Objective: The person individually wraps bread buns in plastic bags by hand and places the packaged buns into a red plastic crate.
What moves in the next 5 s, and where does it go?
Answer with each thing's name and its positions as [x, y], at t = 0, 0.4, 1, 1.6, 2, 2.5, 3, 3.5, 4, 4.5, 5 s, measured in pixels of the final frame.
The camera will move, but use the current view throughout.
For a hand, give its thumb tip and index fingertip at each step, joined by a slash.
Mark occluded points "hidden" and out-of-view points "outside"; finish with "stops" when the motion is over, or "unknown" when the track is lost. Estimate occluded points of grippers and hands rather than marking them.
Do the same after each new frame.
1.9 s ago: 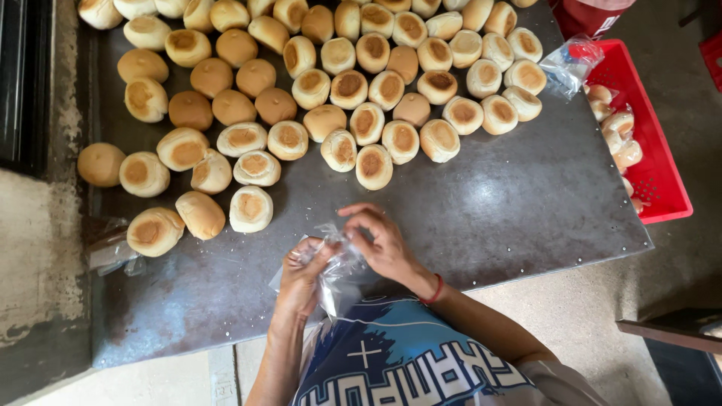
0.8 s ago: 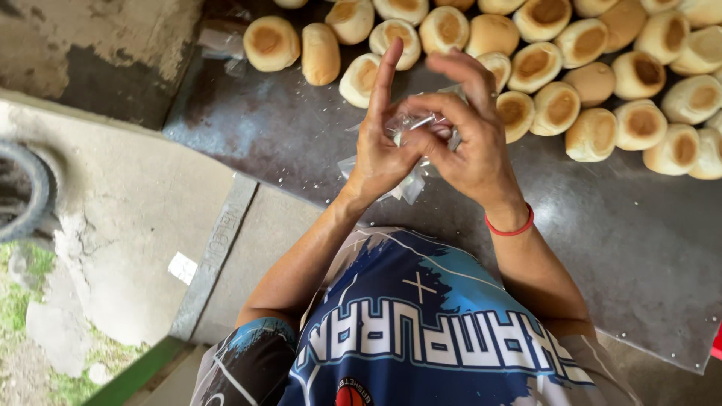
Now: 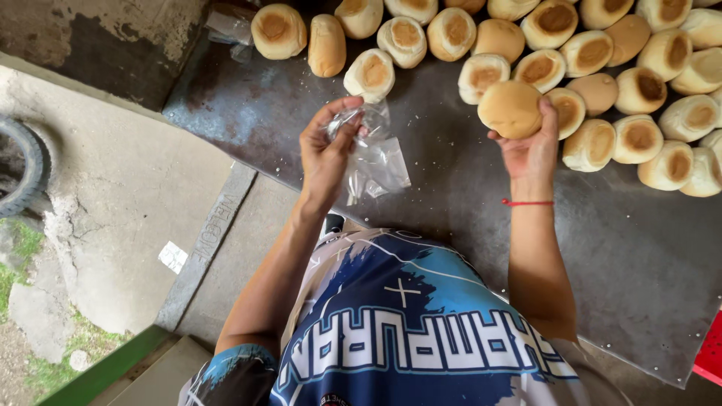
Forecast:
round bread bun: [510, 109] [484, 108] [512, 158] [469, 131] [471, 130] [480, 128] [494, 112] [474, 127] [510, 151] [576, 29] [490, 122]
clear plastic bag: [367, 122] [419, 134] [475, 127] [468, 131] [472, 128] [478, 126] [491, 112] [469, 124] [510, 143] [566, 66] [484, 123]
bunch of clear plastic bags: [361, 169] [414, 173] [405, 162] [367, 144] [334, 154] [398, 171] [427, 127] [413, 148] [450, 65] [471, 3] [412, 142]
left hand: [356, 123]/[359, 105] [419, 117]/[418, 97] [461, 158]/[501, 117] [400, 80]/[400, 72] [377, 120]/[392, 106] [460, 123]/[460, 117] [471, 148]/[489, 138] [469, 105]/[472, 105] [493, 147]/[520, 121] [540, 83]/[559, 67] [483, 105]/[475, 97]
right hand: [547, 103]/[525, 92] [498, 119]/[493, 85] [473, 177]/[501, 131] [470, 155]/[486, 139] [451, 147]/[509, 119] [456, 143]/[503, 121] [489, 137]/[506, 122] [478, 139]/[487, 139] [525, 158]/[536, 152] [589, 118]/[586, 116] [491, 138]/[495, 135]

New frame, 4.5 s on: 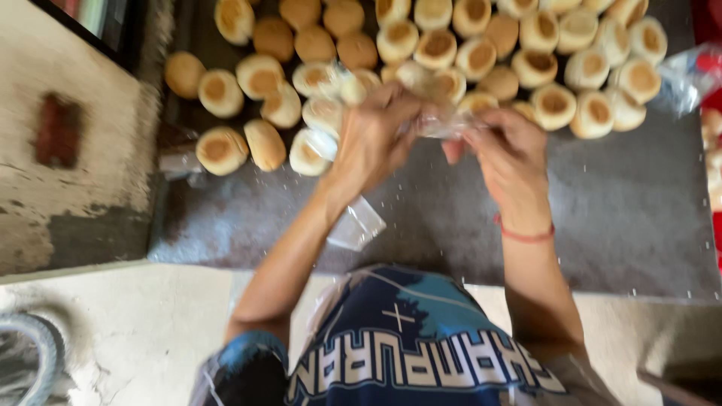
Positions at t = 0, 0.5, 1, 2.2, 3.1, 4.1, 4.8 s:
round bread bun: [420, 83] [406, 164] [418, 209] [625, 157] hidden hidden hidden
round bread bun: [448, 85] [448, 85] [448, 85] [448, 85] [448, 85] [383, 109] [356, 167]
clear plastic bag: [432, 107] [406, 164] [419, 204] [625, 159] hidden hidden hidden
clear plastic bag: hidden hidden hidden hidden [422, 167] [310, 161] [329, 191]
bunch of clear plastic bags: [338, 96] [359, 202] [332, 187] [399, 196] [380, 231] [265, 200] [290, 224]
left hand: [420, 126]/[426, 111] [399, 149]/[392, 145] [411, 183]/[407, 172] [410, 166]/[407, 148] [401, 187]/[402, 186] [303, 158]/[311, 150] [329, 190]/[330, 162]
right hand: [471, 134]/[469, 133] [414, 175]/[416, 171] [422, 170]/[417, 170] [524, 190]/[525, 183] [445, 167]/[454, 161] [379, 115]/[392, 82] [360, 186]/[380, 136]

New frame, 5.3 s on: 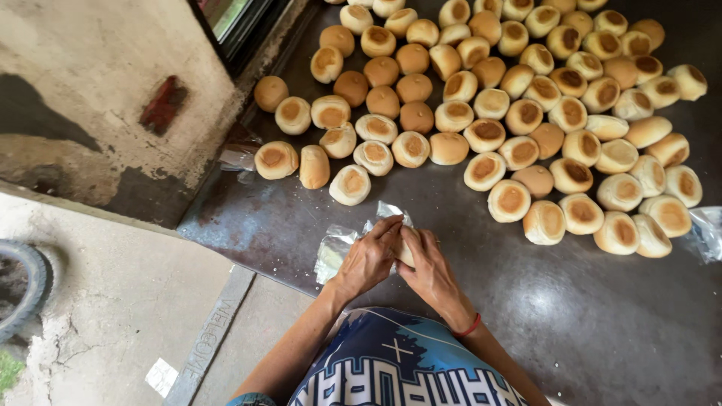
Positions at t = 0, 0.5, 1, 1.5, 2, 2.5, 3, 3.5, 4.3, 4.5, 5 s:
round bread bun: [403, 247] [413, 242] [439, 185] [409, 269] [427, 233] [442, 245] [601, 269] [690, 257] stops
round bread bun: [350, 185] [350, 185] [350, 185] [350, 185] [350, 185] [350, 185] [350, 185] [350, 185] [342, 181] [353, 178] [377, 229]
clear plastic bag: [393, 223] [413, 239] [437, 193] [409, 267] [427, 233] [442, 243] [601, 271] [689, 261] stops
clear plastic bag: hidden hidden hidden hidden hidden hidden hidden [479, 250] [302, 228] [308, 239] [361, 242]
bunch of clear plastic bags: [335, 251] [347, 247] [392, 264] [365, 276] [357, 237] [386, 293] [424, 267] [409, 271] [279, 237] [281, 281] [323, 259]
left hand: [388, 253]/[402, 224] [388, 265]/[410, 239] [412, 229]/[414, 223] [406, 245]/[410, 239] [423, 248]/[423, 242] [430, 256]/[430, 256] [443, 239]/[442, 217] [455, 225]/[456, 224] [319, 241]/[320, 227] [329, 252]/[320, 233] [363, 241]/[362, 204]
right hand: [398, 260]/[404, 224] [420, 255]/[422, 240] [455, 240]/[451, 239] [419, 253]/[413, 249] [431, 252]/[428, 251] [447, 264]/[446, 258] [562, 284]/[565, 277] [497, 236]/[491, 239] [332, 208]/[326, 170] [345, 188]/[351, 161] [375, 242]/[378, 213]

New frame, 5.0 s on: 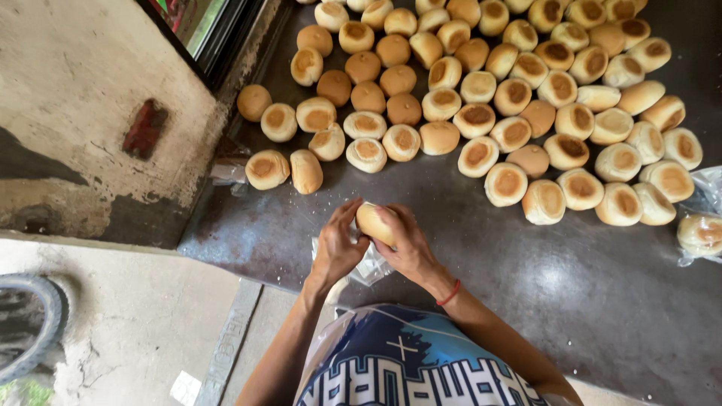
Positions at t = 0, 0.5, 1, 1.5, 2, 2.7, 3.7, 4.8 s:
round bread bun: [377, 223] [369, 214] [394, 229] [393, 234] [406, 258] [428, 233] outside hidden
round bread bun: [505, 184] [505, 184] [505, 184] [505, 184] [505, 184] [505, 184] [505, 184] [415, 223]
clear plastic bag: [363, 242] [354, 204] [391, 223] [394, 233] [405, 257] [434, 233] outside hidden
clear plastic bag: hidden hidden hidden hidden hidden hidden [457, 223] [375, 224]
bunch of clear plastic bags: [325, 257] [315, 215] [310, 210] [354, 247] [347, 290] [391, 256] [428, 262] [354, 235]
left hand: [363, 237]/[360, 200] [370, 232]/[376, 195] [379, 220]/[379, 197] [378, 198]/[374, 193] [394, 237]/[389, 226] [404, 216]/[408, 216] [459, 218]/[455, 217] [397, 242]/[396, 206]
right hand: [376, 237]/[378, 208] [386, 232]/[384, 207] [414, 221]/[411, 222] [419, 203]/[418, 199] [400, 221]/[394, 220] [439, 236]/[438, 234] [491, 232]/[513, 225] [416, 230]/[418, 202]

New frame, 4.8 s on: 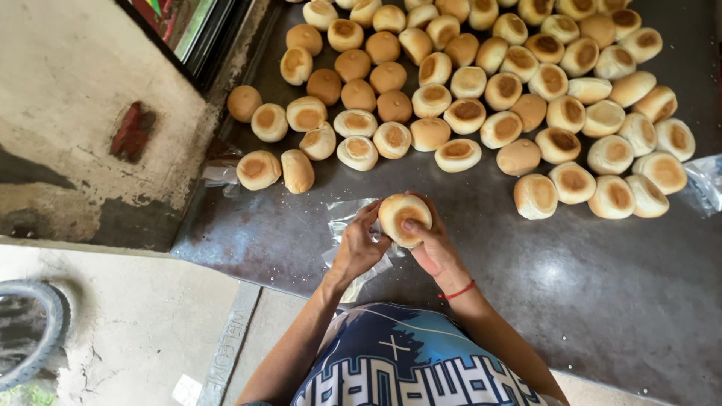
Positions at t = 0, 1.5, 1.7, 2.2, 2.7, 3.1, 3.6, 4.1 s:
round bread bun: [405, 219] [399, 230] [409, 251] [406, 248] [404, 248] [411, 252] [402, 254] [402, 254]
clear plastic bag: [367, 220] [397, 232] [407, 247] [405, 243] [402, 247] [410, 255] [403, 252] [403, 252]
bunch of clear plastic bags: [345, 231] [369, 262] [375, 261] [365, 271] [357, 280] [336, 220] [366, 255] [323, 252]
left hand: [387, 237]/[386, 202] [395, 231]/[403, 229] [393, 239]/[396, 220] [393, 214]/[390, 206] [400, 227]/[408, 229] [418, 228]/[418, 212] [384, 198]/[386, 198] [379, 249]/[381, 240]
right hand: [405, 224]/[407, 197] [410, 238]/[410, 223] [427, 252]/[430, 249] [439, 215]/[438, 214] [413, 233]/[408, 230] [429, 216]/[424, 218] [411, 231]/[413, 224] [460, 250]/[458, 247]

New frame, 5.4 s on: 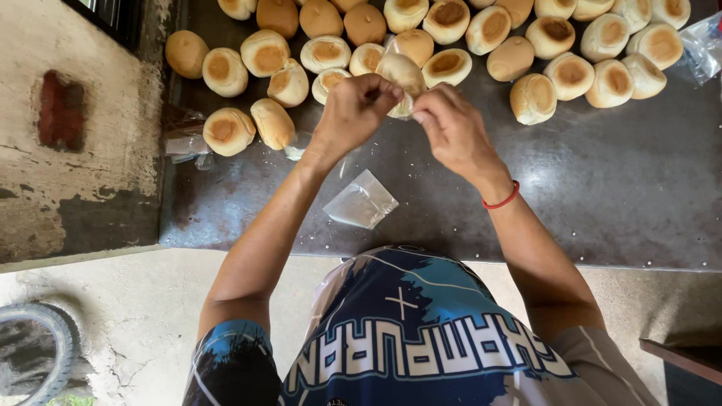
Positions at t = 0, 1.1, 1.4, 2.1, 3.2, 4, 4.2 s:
round bread bun: [400, 79] [391, 141] [400, 148] [488, 161] hidden hidden hidden
clear plastic bag: [399, 77] [393, 134] [401, 144] [497, 159] hidden hidden hidden
clear plastic bag: hidden hidden hidden hidden [457, 144] [434, 179] [437, 171]
bunch of clear plastic bags: [300, 147] [303, 172] [358, 198] [359, 203] hidden hidden hidden
left hand: [399, 96]/[395, 95] [392, 127]/[389, 119] [396, 125]/[402, 124] [396, 154]/[395, 135] [402, 132]/[407, 120] [400, 152]/[407, 141] [403, 153]/[408, 147]
right hand: [420, 110]/[423, 106] [406, 138]/[397, 127] [411, 131]/[414, 116] [543, 154]/[547, 149] [475, 147]/[483, 142] [470, 148]/[473, 149] [467, 138]/[473, 141]

